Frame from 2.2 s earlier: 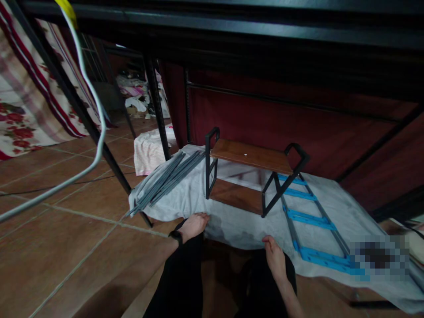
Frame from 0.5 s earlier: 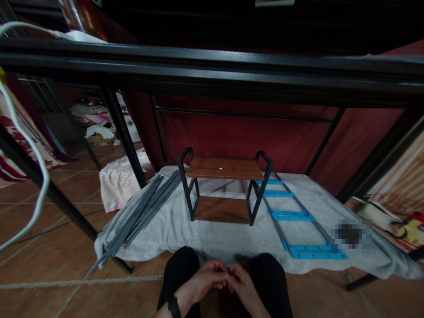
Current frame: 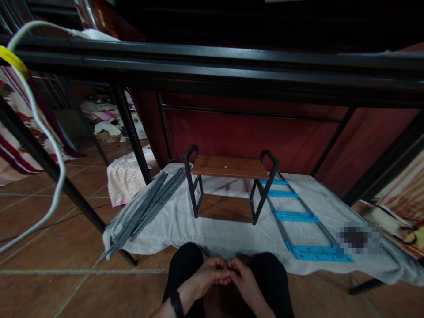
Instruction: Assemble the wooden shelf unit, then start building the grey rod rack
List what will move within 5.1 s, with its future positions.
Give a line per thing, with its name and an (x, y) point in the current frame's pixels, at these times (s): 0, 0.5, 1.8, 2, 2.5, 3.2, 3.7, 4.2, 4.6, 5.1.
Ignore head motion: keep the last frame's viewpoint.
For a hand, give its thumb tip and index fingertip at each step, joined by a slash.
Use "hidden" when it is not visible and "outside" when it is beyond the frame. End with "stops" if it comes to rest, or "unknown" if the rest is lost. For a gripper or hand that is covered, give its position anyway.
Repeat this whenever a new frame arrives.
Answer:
left hand: (231, 274)/(227, 272) (231, 269)/(228, 269) (189, 215)/(186, 221) (184, 212)/(183, 226) (184, 220)/(183, 221) (180, 211)/(180, 211) (231, 257)/(225, 259) (231, 258)/(227, 262) (233, 257)/(231, 267) (231, 266)/(223, 264)
right hand: (228, 272)/(228, 273) (228, 266)/(229, 269) (261, 241)/(261, 247) (262, 244)/(262, 249) (259, 243)/(259, 252) (271, 235)/(270, 237) (231, 259)/(230, 266) (231, 258)/(230, 265) (233, 256)/(233, 265) (231, 260)/(229, 268)

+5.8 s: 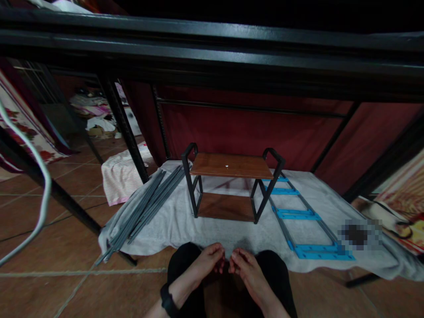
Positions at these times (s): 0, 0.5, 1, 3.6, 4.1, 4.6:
wooden two-tier shelf with black frame: (229, 181) (229, 181) (229, 181) outside outside (376, 317)
left hand: (228, 249)/(225, 259) (188, 213)/(187, 211) (164, 179)/(163, 176) (377, 178)/(358, 180) (408, 304)/(391, 301) unknown
right hand: (234, 254)/(233, 262) (263, 230)/(262, 231) (295, 201)/(295, 203) unknown

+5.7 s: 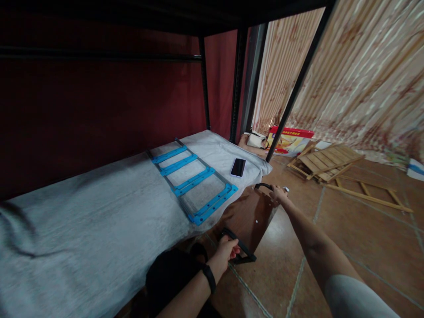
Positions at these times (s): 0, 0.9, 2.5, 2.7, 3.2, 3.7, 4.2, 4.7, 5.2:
wooden two-tier shelf with black frame: (250, 221) (250, 223) (218, 240) (218, 240) (218, 240) hidden hidden hidden hidden
blue and grey ladder-like rack frame: (193, 181) (193, 181) (195, 182) (186, 185) (156, 195) (132, 214) (135, 218) stops
left hand: (239, 240)/(236, 241) (226, 242)/(224, 243) (87, 298)/(95, 288) (67, 312)/(78, 301) outside/(51, 309) outside outside outside outside
right hand: (271, 193)/(271, 187) (276, 194)/(278, 186) (226, 185)/(227, 187) (217, 187)/(222, 193) (189, 195)/(195, 195) (165, 215)/(173, 216) (167, 220)/(169, 217) (118, 226)/(117, 226) (113, 224)/(113, 225)

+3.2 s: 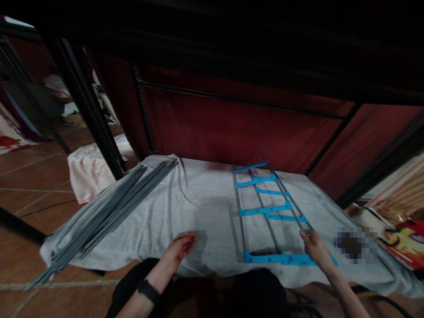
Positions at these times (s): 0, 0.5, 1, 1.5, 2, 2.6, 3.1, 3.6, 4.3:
blue and grey ladder-like rack frame: (265, 209) (238, 210) (235, 213) stops
grey metal rod: hidden hidden hidden (133, 206) (178, 185) (259, 184) (260, 179) (249, 162) (246, 145)
left hand: (192, 239)/(193, 234) (180, 216)/(180, 213) (155, 198)/(155, 196) (142, 201)/(141, 201) (176, 190)/(176, 193) (220, 215)/(222, 206) (210, 213)/(213, 210) (212, 216)/(214, 208) (213, 217)/(216, 209)
right hand: (301, 233)/(302, 237) (264, 231)/(266, 236) (258, 235)/(258, 233) (228, 211)/(226, 210) (228, 208)/(225, 207) (241, 196)/(240, 196) (251, 179)/(251, 187) (234, 168)/(236, 176) (226, 162)/(228, 168)

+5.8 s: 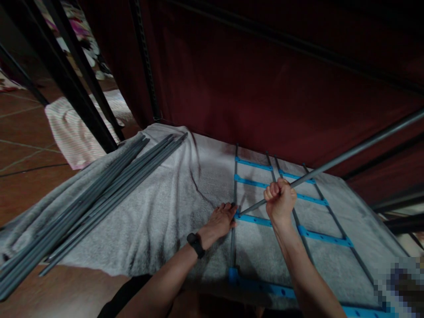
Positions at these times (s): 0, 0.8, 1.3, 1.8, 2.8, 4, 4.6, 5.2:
grey metal rod: (325, 167) (323, 132) (302, 87) (286, 82) (284, 91) (268, 78) (272, 77) (272, 79)
right hand: (277, 179)/(281, 195) (276, 152)/(275, 164) (262, 131)/(262, 138) (254, 130)/(255, 137) (257, 132)/(256, 139) (247, 128)/(249, 135) stops

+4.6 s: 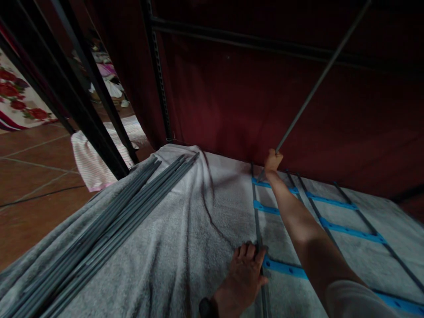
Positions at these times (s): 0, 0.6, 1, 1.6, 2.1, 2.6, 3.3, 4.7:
grey metal rod: (315, 90) (315, 94) (317, 101) stops
grey metal rod: hidden hidden hidden (122, 252) (143, 241) (180, 238) (194, 236) (193, 204)
left hand: (270, 280)/(267, 249) (269, 282)/(267, 253) (185, 216)/(187, 214) (147, 224)/(149, 222) (163, 220)/(163, 215) (205, 220)/(202, 218) (219, 226)/(215, 222) (253, 238)/(248, 240)
right hand: (271, 148)/(273, 155) (271, 149)/(272, 156) (263, 183)/(265, 178) (300, 277)/(293, 276) (336, 269)/(335, 260) (333, 273)/(336, 283) (325, 263)/(323, 263) (325, 273)/(322, 263)

